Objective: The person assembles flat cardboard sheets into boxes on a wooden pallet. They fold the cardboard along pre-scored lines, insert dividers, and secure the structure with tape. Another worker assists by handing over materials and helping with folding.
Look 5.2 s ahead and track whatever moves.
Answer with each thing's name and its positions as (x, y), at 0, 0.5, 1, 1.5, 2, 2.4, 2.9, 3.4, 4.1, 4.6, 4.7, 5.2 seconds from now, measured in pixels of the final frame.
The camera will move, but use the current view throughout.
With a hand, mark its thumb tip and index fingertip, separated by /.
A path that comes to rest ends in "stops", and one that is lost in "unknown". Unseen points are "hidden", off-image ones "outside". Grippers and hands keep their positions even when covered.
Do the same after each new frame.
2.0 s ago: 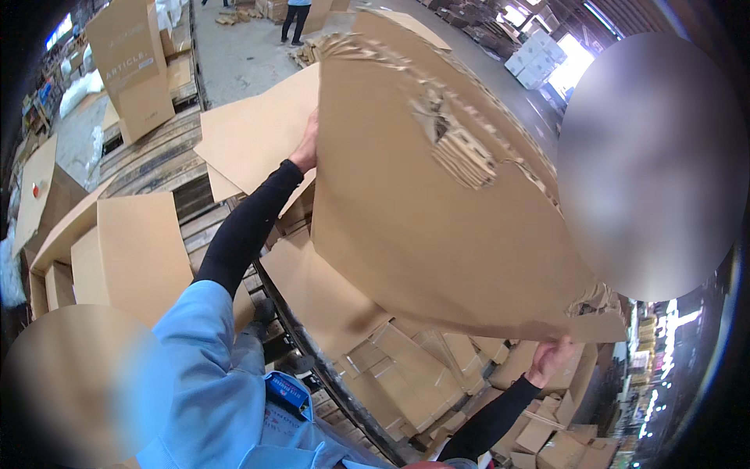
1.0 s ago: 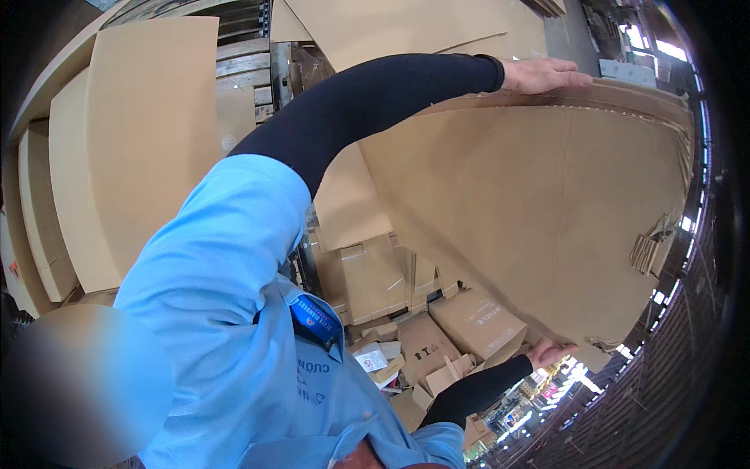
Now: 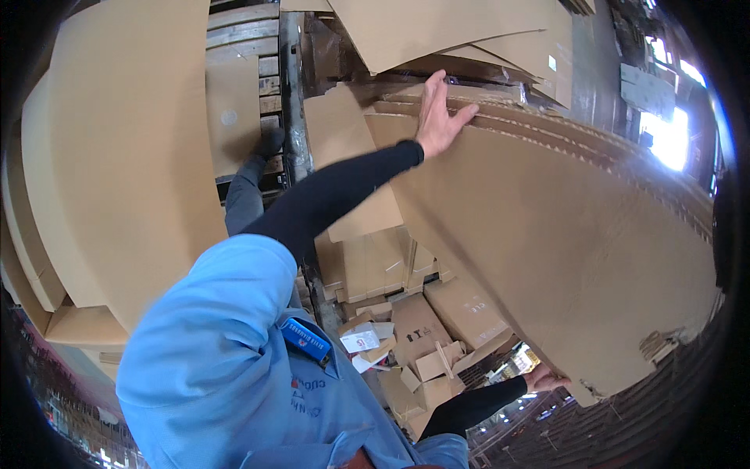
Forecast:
stack of honeycomb cardboard panels: (562, 240) (553, 237) (559, 239) (537, 281) (532, 269) (532, 276) (542, 292) (527, 353) (431, 453) (381, 465) stops
left hand: (474, 106)/(452, 84) (482, 148)/(461, 127) (475, 177)/(461, 153) (440, 192)/(425, 169) (439, 188)/(441, 131) (438, 179)/(445, 127) (481, 204)/(499, 145) (499, 239)/(505, 218) (407, 375)/(423, 368) (330, 356)/(339, 351) (333, 328)/(341, 321) (317, 174)/(326, 153)
right hand: (574, 379)/(577, 363) (572, 384)/(575, 369) (575, 381)/(578, 366) (570, 387)/(573, 370) (572, 386)/(576, 364) (567, 409)/(575, 381) (524, 402)/(535, 385) (477, 403)/(486, 397) (381, 456)/(386, 448) (302, 363)/(302, 357) (291, 331)/(286, 325) (316, 310)/(307, 306)

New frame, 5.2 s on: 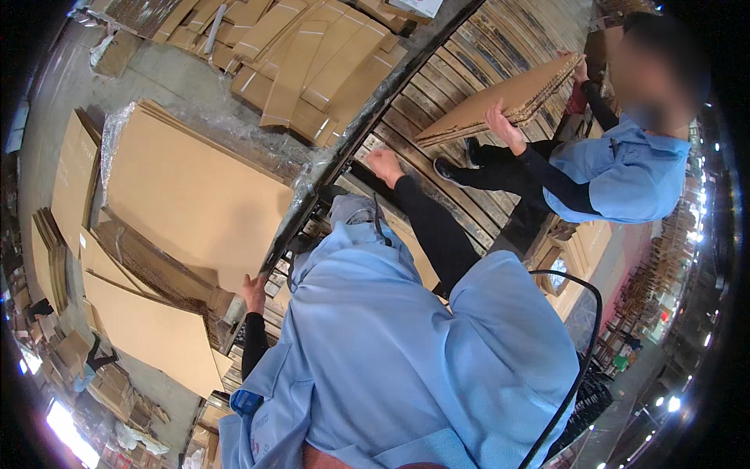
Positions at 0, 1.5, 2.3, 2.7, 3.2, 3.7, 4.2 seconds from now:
left hand: (261, 272)/(251, 271) (269, 244)/(255, 242) (272, 243)/(257, 242) (281, 248)/(275, 252) (315, 287)/(317, 292) (299, 260)/(300, 266) (289, 271)/(290, 278)
right hand: (363, 158)/(369, 164) (348, 185)/(354, 183) (346, 173)/(353, 172) (353, 181)/(358, 177) (289, 188)/(301, 175) (282, 166)/(285, 162) (281, 176)/(284, 169)

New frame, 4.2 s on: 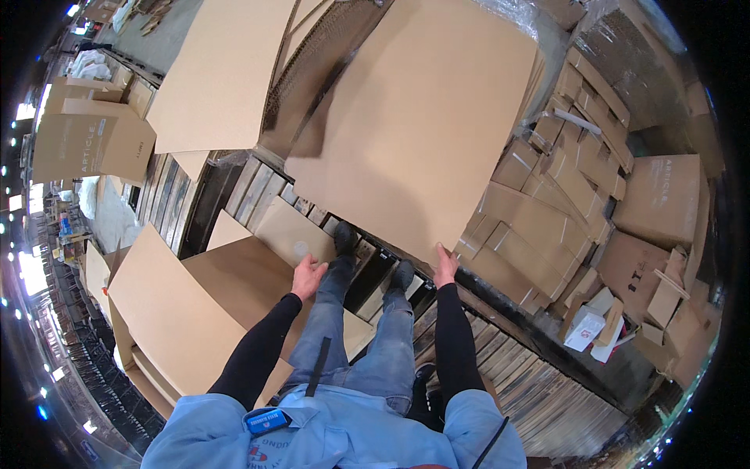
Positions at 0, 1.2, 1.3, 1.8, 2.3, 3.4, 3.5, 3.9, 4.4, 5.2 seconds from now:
large flat cardboard sheet: (416, 123) (414, 134) (419, 136) (411, 194) (393, 137) (422, 154) (430, 157) (460, 183) (468, 212) (468, 212)
left hand: (326, 265)/(316, 260) (298, 233)/(297, 232) (273, 225)/(280, 226) (206, 149)/(230, 133) (301, 199)/(294, 192) (290, 185)/(286, 182) (293, 187)/(286, 182) (357, 245)/(351, 230) (356, 238)/(354, 209) (410, 254)/(418, 239)
right hand: (438, 245)/(444, 242) (439, 258)/(441, 252) (454, 267)/(460, 256) (508, 323)/(508, 305) (450, 253)/(460, 246) (410, 259)/(422, 257) (402, 265)/(415, 261) (406, 316)/(417, 310) (480, 356)/(480, 356) (412, 390)/(410, 385)

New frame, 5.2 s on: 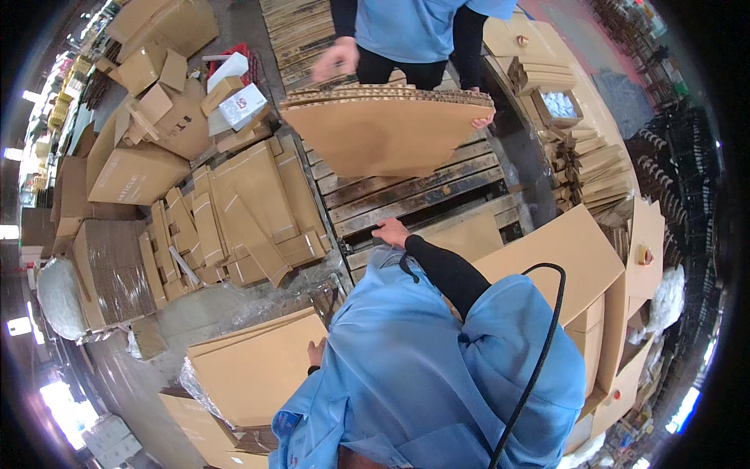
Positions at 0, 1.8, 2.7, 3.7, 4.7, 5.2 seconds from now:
stack of honeycomb cardboard panels: (384, 129) (392, 101) (410, 122) (427, 103) stops
honeycomb cardboard panel: hidden hidden (400, 139) (407, 193) (416, 382) (431, 409)
honeycomb cardboard panel: hidden hidden (386, 142) (389, 192) (397, 349) (424, 411)
large open cardboard box: (574, 299) (574, 299) (574, 299) (574, 299) (527, 372) (531, 358)
left hand: (316, 332)/(310, 329) (310, 127)/(300, 112) (319, 119)/(327, 105) (365, 120)/(387, 128) (420, 337)/(427, 353) (440, 391)/(444, 400)
right hand: (375, 233)/(381, 228) (418, 248)/(427, 248) (415, 279)/(418, 286) (397, 272)/(404, 284) (469, 408)/(462, 396) outside

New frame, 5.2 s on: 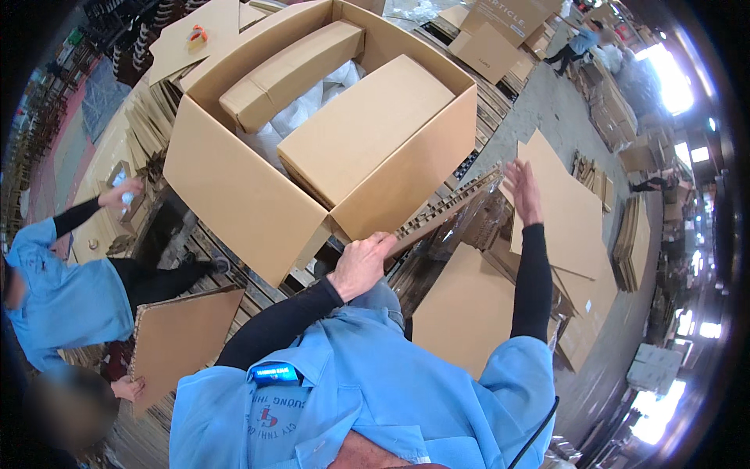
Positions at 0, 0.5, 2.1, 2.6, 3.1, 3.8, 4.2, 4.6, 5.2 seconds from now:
honeycomb cardboard panel: (416, 229) (420, 226) (272, 72) (338, 73) (271, 64) (271, 104) (322, 120) (397, 149) (386, 154)
honeycomb cardboard panel: (422, 234) (433, 219) hidden (424, 233) stops
left hand: (380, 256)/(390, 242) (415, 235)/(423, 220) unknown
right hand: (525, 164)/(511, 161) (494, 180)/(495, 172) (486, 113)/(476, 100) unknown

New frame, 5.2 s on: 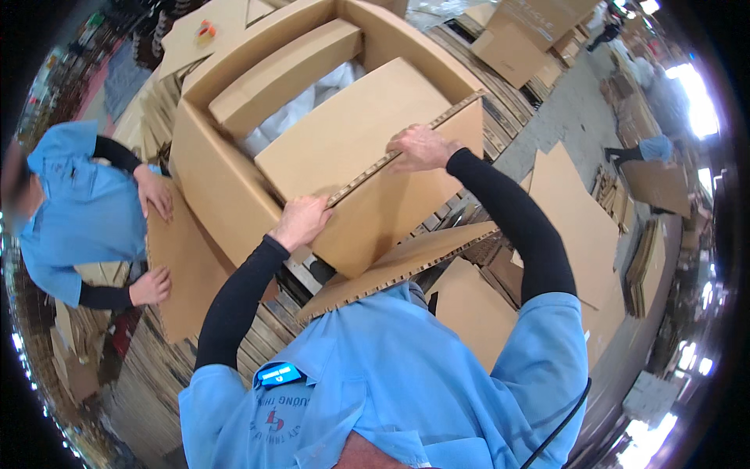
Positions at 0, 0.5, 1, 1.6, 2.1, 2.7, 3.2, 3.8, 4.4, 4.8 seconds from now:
honeycomb cardboard panel: (381, 164) (382, 175) (405, 150) (384, 166) stops
honeycomb cardboard panel: (398, 267) (398, 267) (401, 253) (456, 273) (474, 170) (523, 50) outside outside (228, 12) (272, 36)
left hand: (329, 212)/(321, 201) (337, 226)/(323, 204) (351, 215)/(338, 199) (274, 225)/(302, 220) (277, 225)/(319, 201) unknown
right hand: (389, 163)/(398, 150) (375, 179)/(383, 167) (492, 213)/(495, 190) (586, 246)/(590, 241) (719, 215)/(713, 198) unknown

